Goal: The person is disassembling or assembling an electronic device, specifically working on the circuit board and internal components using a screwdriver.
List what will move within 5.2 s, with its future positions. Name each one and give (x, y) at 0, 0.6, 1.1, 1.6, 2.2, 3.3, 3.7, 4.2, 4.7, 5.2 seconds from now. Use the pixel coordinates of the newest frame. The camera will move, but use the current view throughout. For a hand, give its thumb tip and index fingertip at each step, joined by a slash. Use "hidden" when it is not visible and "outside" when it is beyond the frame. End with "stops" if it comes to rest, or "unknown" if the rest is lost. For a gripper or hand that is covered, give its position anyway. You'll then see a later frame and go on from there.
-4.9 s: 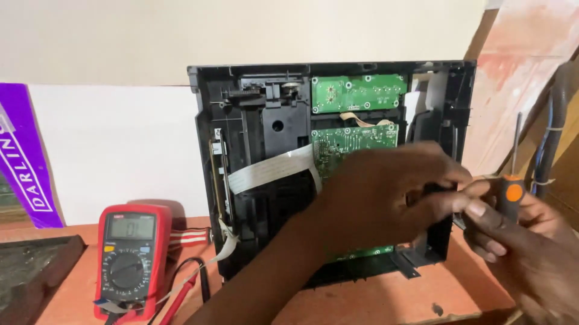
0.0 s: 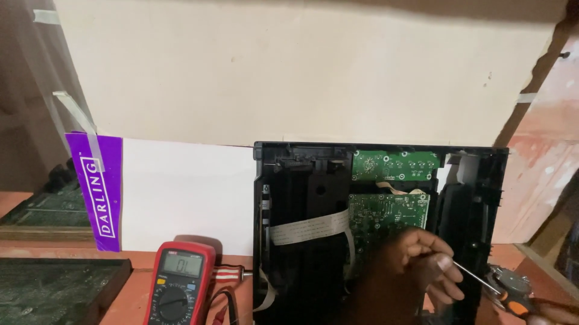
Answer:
orange and black screwdriver: hidden hidden (489, 198) (455, 178) (451, 175) (431, 169) (431, 172) (424, 167) stops
small screw: hidden hidden (401, 159) (380, 155) (380, 155) (376, 157) (378, 160) (372, 159) stops
left hand: (446, 257)/(450, 259) (480, 279)/(447, 225) (434, 230)/(411, 190) (432, 227)/(405, 189) (431, 224)/(404, 186) (438, 231)/(408, 186) (439, 234)/(410, 187) (434, 231)/(404, 187) (438, 236)/(406, 185) (436, 235)/(409, 189)

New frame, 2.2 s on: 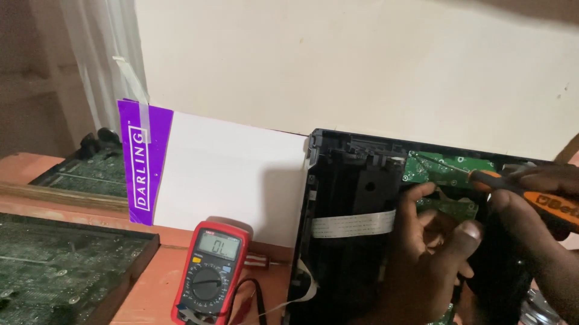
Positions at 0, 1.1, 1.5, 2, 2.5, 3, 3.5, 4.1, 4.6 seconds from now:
orange and black screwdriver: (490, 181) (479, 170) (479, 173) (473, 167) (474, 168) (476, 167) (476, 173) (480, 174) (474, 171)
left hand: (471, 227)/(439, 187) (476, 234)/(444, 188) (476, 238)/(446, 188) (470, 234)/(440, 188) (473, 240)/(443, 186) (474, 239)/(447, 190) (474, 242)/(446, 192) (481, 243)/(450, 191) (482, 236)/(449, 189)
right hand: (497, 197)/(524, 181) (510, 171)/(551, 139) (524, 175)/(562, 134) (522, 182)/(543, 145) (517, 175)/(541, 136) (526, 160)/(555, 138) (511, 193)/(541, 142) (522, 147)/(562, 136) (518, 175)/(553, 149)

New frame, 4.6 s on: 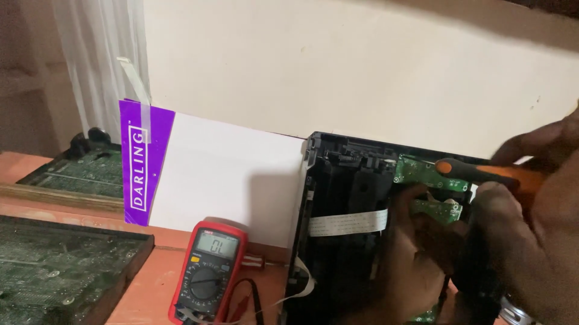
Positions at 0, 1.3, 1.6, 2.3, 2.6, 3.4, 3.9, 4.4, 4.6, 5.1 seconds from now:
orange and black screwdriver: (455, 169) outside (567, 292) (535, 296) (537, 299) (496, 291) (465, 287) (505, 295) stops
small screw: (401, 157) (376, 144) stops
left hand: (463, 227)/(434, 186) (474, 257)/(464, 242) (482, 278)/(471, 286) (479, 290)/(476, 297) (480, 296)/(473, 302) (470, 275)/(476, 271) (445, 252)/(445, 256) (448, 237)/(451, 243) (448, 236)/(451, 246) (450, 239)/(454, 247)
right hand: (492, 172)/(521, 150) (568, 288)/(572, 312) (541, 295)/(528, 292) (520, 299)/(507, 275) (527, 305)/(508, 276) (462, 281)/(459, 299) (485, 288)/(464, 282) (515, 306)/(513, 310) (513, 308)/(510, 321) (519, 306)/(526, 320)

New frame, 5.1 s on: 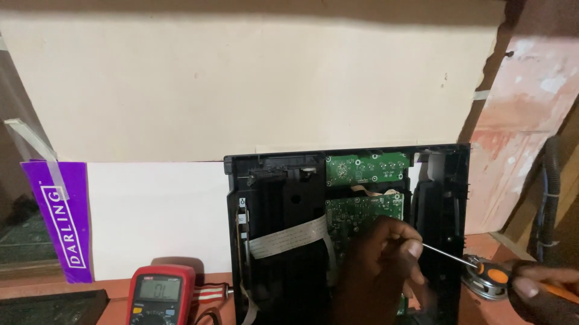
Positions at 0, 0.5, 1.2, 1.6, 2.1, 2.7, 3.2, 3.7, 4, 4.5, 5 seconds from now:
orange and black screwdriver: (495, 274) (489, 272) (477, 207) (471, 205) (467, 202) (443, 185) (442, 220) (441, 275) (384, 281) (414, 262) outside
small screw: hidden hidden (416, 176) (409, 175) (409, 175) (385, 159) (396, 201) hidden hidden hidden hidden
left hand: (415, 243)/(422, 249) (412, 235)/(415, 238) (403, 221)/(376, 183) (402, 221)/(376, 184) (401, 220)/(376, 185) (403, 228)/(378, 187) (390, 229)/(377, 193) (328, 208)/(391, 211) (301, 201)/(362, 197) (298, 199)/(363, 194) (466, 310)/(461, 290)
right hand: (510, 281)/(520, 293) (528, 272)/(511, 285) (481, 233)/(501, 212) (479, 225)/(505, 204) (476, 221)/(490, 205) (463, 193)/(488, 185) (467, 224)/(484, 219) (445, 268)/(456, 273) (370, 292)/(373, 274) (401, 261)/(418, 251) (561, 271)/outside

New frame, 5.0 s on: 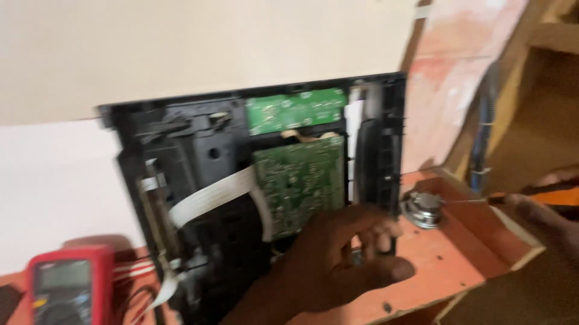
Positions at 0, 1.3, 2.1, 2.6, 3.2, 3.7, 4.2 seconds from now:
orange and black screwdriver: (516, 200) hidden hidden (473, 237) (449, 258) (463, 193) (474, 186)
left hand: (399, 262)/(401, 236) (405, 306)/(415, 288) (406, 235)/(409, 232) (392, 224)/(400, 230) (390, 226)/(383, 235) (373, 213)/(403, 230) (376, 215)/(408, 240)

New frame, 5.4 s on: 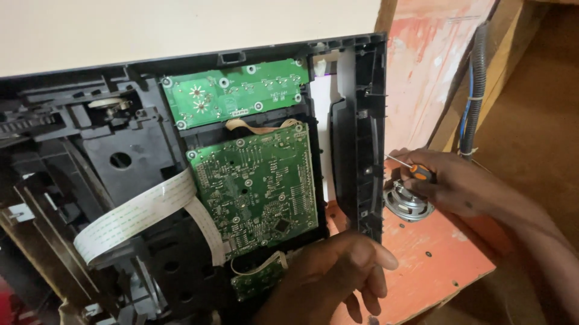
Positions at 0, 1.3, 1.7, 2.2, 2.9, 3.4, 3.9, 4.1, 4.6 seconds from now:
orange and black screwdriver: (421, 173) (490, 232) (466, 232) (483, 258) (466, 174) (430, 184) (515, 227) (551, 260) hidden
small round metal speaker: (408, 200) (408, 200) (408, 200) (408, 200) (408, 200) (407, 193) (441, 208) (461, 235) (443, 299)
small screw: hidden (396, 239) (381, 234) (389, 249) hidden hidden hidden hidden hidden
left hand: (364, 242)/(394, 268) (367, 254)/(388, 232) (364, 243)/(375, 236) (368, 249)/(379, 250) (401, 267)/(392, 261) (408, 283)/(400, 260) (410, 291)/(409, 255) (421, 296)/(422, 256) (424, 292)/(431, 273)
right hand: (405, 180)/(394, 157) (405, 243)/(401, 235) (388, 234)/(390, 235) (394, 257)/(393, 254) (435, 180)/(451, 200) (400, 199)/(414, 179) (438, 239)/(457, 192) (457, 277)/(476, 211) (483, 295)/(431, 253)

